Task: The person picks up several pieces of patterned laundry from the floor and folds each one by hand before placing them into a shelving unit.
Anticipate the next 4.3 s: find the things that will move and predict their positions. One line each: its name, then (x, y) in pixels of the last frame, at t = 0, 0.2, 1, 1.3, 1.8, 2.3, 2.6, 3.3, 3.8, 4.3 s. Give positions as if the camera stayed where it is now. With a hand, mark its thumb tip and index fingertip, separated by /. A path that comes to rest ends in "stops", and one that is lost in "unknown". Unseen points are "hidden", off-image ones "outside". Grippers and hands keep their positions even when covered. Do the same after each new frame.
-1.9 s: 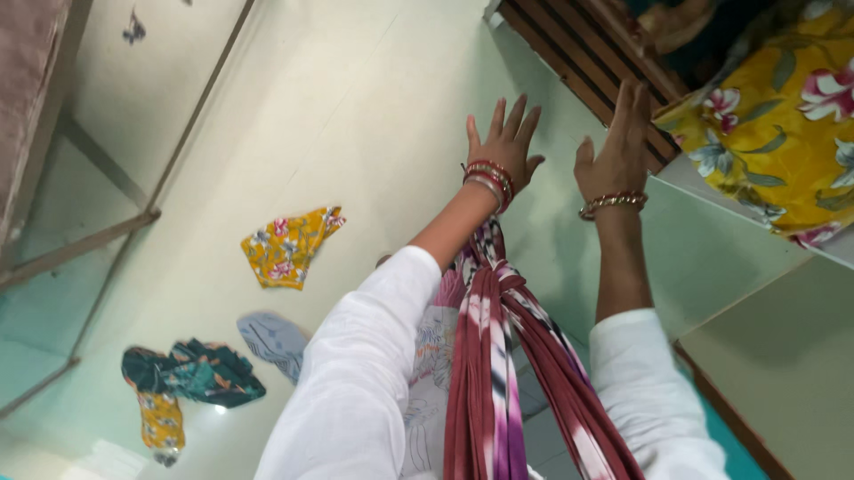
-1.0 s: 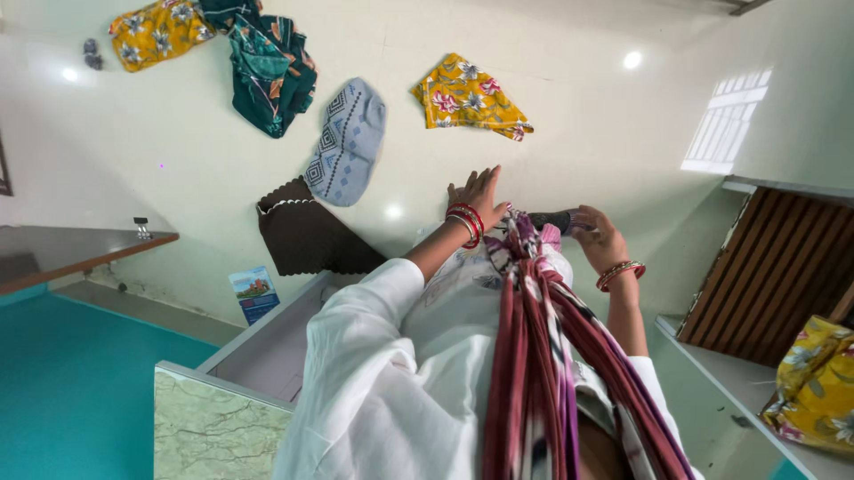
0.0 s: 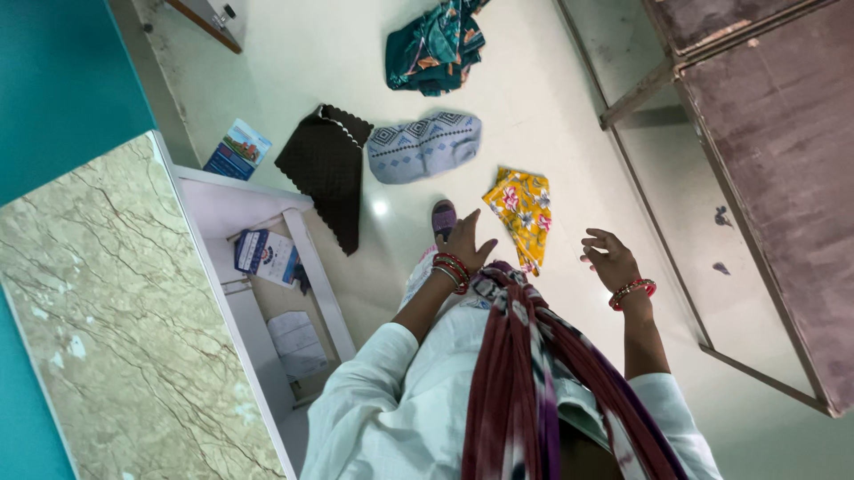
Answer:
yellow floral cloth: (522, 213) (522, 213) (522, 213) (516, 210) (528, 222) (514, 190) (531, 120) (558, 175) (534, 202) (631, 399)
left hand: (496, 242)/(476, 208) (498, 205)/(482, 174) (510, 200)/(509, 172) (504, 204)/(504, 178) (499, 218)/(502, 193) (485, 194)/(498, 165) (492, 129)/(504, 90) (533, 135)/(536, 125) (604, 287)/(623, 285) (679, 382)/(695, 388)
right hand: (590, 248)/(590, 231) (554, 231)/(555, 215) (513, 207)/(515, 195) (521, 207)/(523, 194) (509, 216)/(514, 209) (531, 195)/(534, 186) (549, 136)/(552, 123) (610, 194)/(614, 181) (590, 286)/(638, 263) (627, 466)/(649, 462)

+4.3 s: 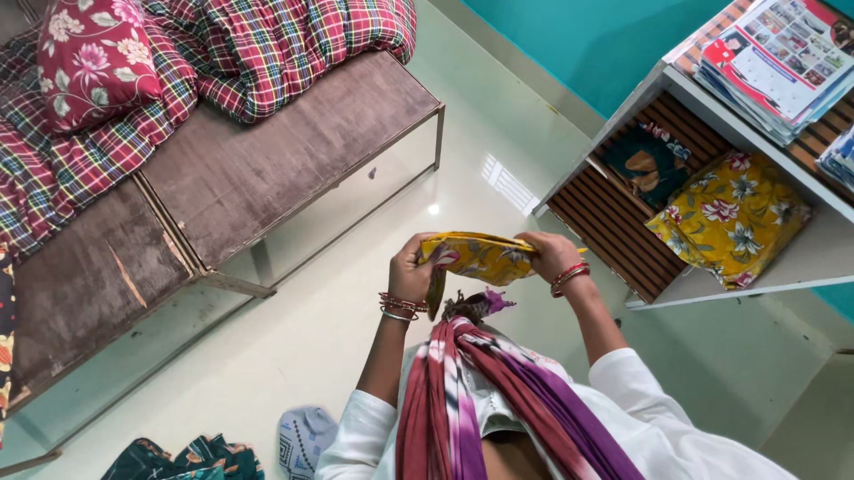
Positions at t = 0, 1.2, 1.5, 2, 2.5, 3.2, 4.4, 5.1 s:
yellow floral cloth: (478, 257) (397, 283) (403, 224) (369, 210) (392, 289) (386, 297) (375, 243) (368, 264)
left hand: (442, 251)/(442, 240) (304, 238)/(307, 231) (366, 219)/(367, 220) (428, 234)/(412, 208) (381, 261)/(367, 245) (370, 282)/(361, 281) (368, 289)/(373, 271) (352, 281)/(359, 272)
right hand: (527, 252)/(516, 239) (477, 223)/(476, 210) (431, 218)/(431, 199) (408, 227)/(401, 189) (403, 249)/(392, 235) (397, 259)/(389, 258) (408, 198)/(396, 186) (410, 240)/(406, 234)

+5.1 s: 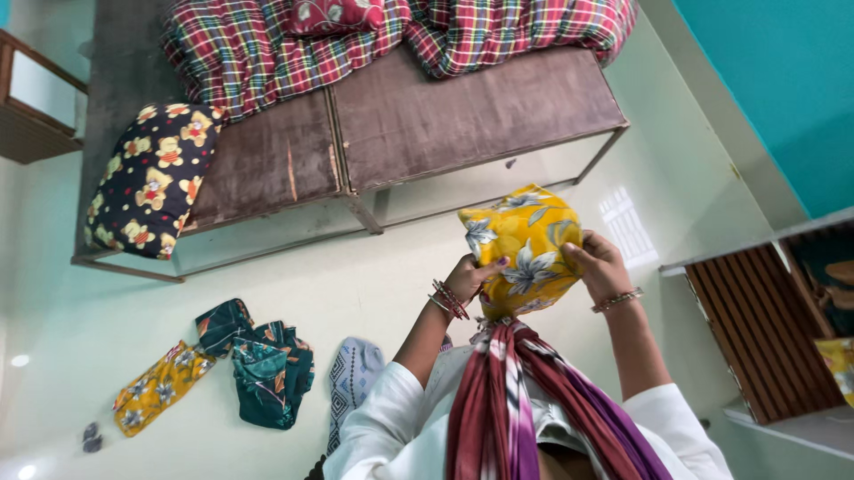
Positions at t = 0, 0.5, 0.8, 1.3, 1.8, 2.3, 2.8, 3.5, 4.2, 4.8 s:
yellow floral cloth: (523, 251) (550, 200) (538, 303) (550, 264) (557, 263) (628, 306) (842, 388) (783, 330) (781, 286) (742, 308)
left hand: (502, 259)/(507, 254) (504, 254)/(505, 234) (505, 281)/(487, 254) (513, 281)/(530, 263) (507, 284)/(529, 257) (568, 301)/(575, 286) (704, 346)/(716, 344) (688, 338)/(697, 315) (663, 294)/(702, 271) (657, 308)/(683, 289)
right hand: (571, 246)/(566, 238) (571, 269)/(577, 234) (566, 290)/(579, 275) (575, 300)/(571, 279) (559, 329)/(574, 289) (645, 354)/(660, 336) (792, 408)/(811, 389) (728, 372)/(733, 365) (718, 348)/(741, 355) (695, 353)/(712, 356)

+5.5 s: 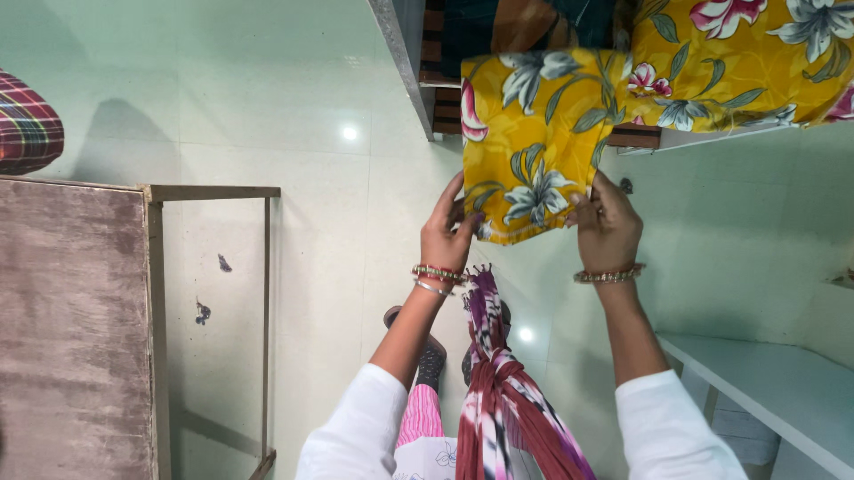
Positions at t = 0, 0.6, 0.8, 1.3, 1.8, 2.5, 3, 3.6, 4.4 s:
yellow floral cloth: (536, 140) (532, 53) (535, 75) (535, 75) hidden hidden hidden hidden hidden
left hand: (478, 219)/(461, 174) (510, 71)/(475, 26) (515, 117)/(513, 56) (511, 320)/(486, 286) (449, 401)/(411, 390) outside outside outside outside
right hand: (577, 196)/(586, 166) (582, 53)/(591, 34) (559, 98)/(557, 38) (519, 307)/(510, 273) (427, 407)/(400, 392) outside outside outside outside

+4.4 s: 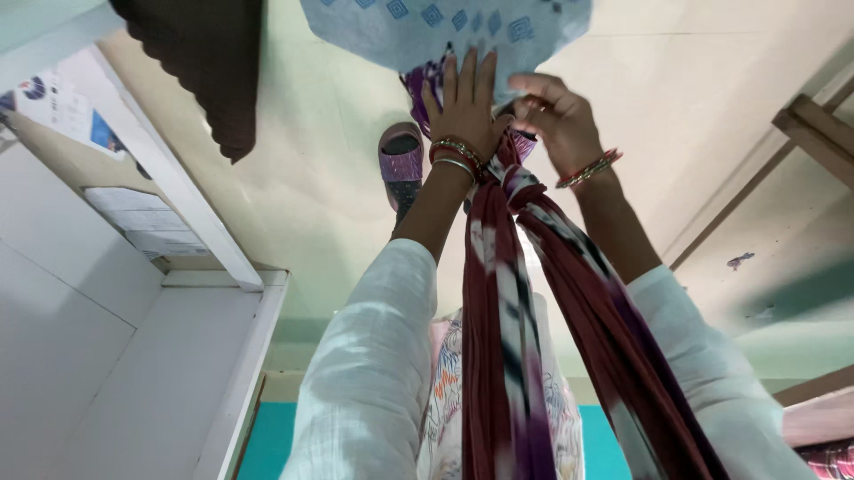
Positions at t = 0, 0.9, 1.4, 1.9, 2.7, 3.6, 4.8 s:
blue-grey patterned cloth bag with black handles: (451, 29) hidden outside outside hidden outside outside

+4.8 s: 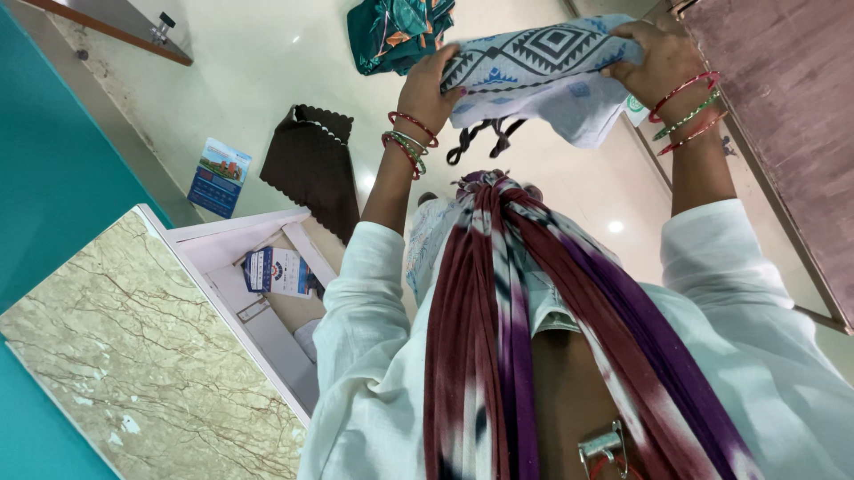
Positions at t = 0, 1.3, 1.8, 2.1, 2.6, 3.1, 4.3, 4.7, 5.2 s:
blue-grey patterned cloth bag with black handles: (544, 73) (684, 68) (525, 83) (559, 91) (677, 86) (677, 100) (665, 246) (697, 350) (701, 467)
left hand: (462, 90)/(456, 51) (505, 128)/(502, 121) (563, 139)/(550, 111) (577, 154)/(570, 105) (541, 79)/(556, 83) (552, 92)/(588, 91) (625, 214)/(621, 213) (676, 338)/(678, 319) (656, 417)/(687, 414)

